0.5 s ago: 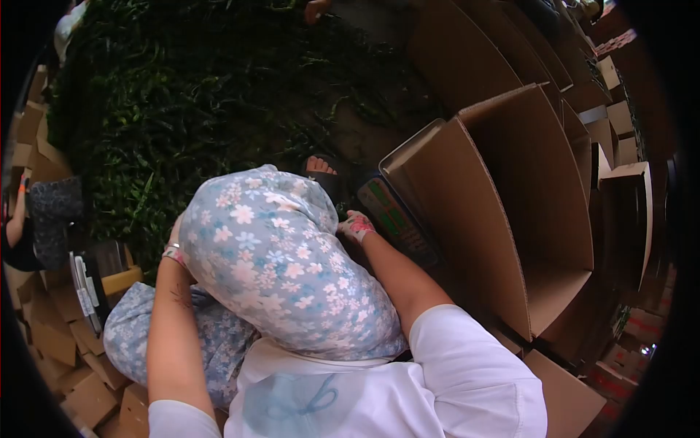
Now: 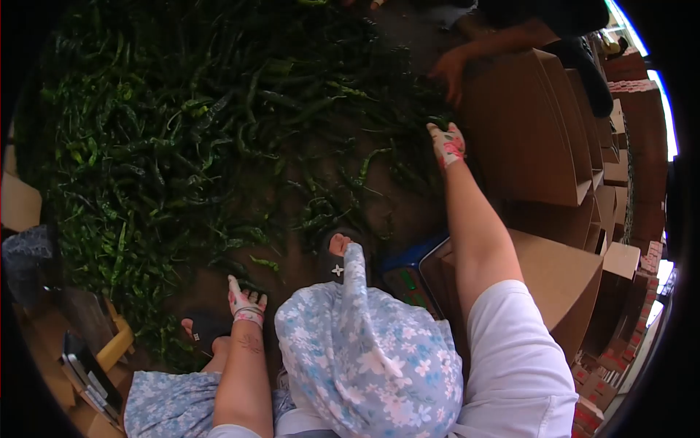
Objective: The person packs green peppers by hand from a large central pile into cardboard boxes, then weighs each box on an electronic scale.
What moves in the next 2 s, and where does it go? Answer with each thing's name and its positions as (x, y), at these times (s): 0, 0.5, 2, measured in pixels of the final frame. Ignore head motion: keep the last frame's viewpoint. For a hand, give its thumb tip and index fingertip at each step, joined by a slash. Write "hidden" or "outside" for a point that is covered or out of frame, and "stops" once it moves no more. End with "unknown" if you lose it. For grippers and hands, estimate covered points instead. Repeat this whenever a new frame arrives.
left hand: (230, 273)/(237, 278) (322, 173)/(322, 175) (263, 269)/(237, 230)
right hand: (428, 124)/(437, 125) (372, 159)/(375, 154) (371, 250)/(370, 221)

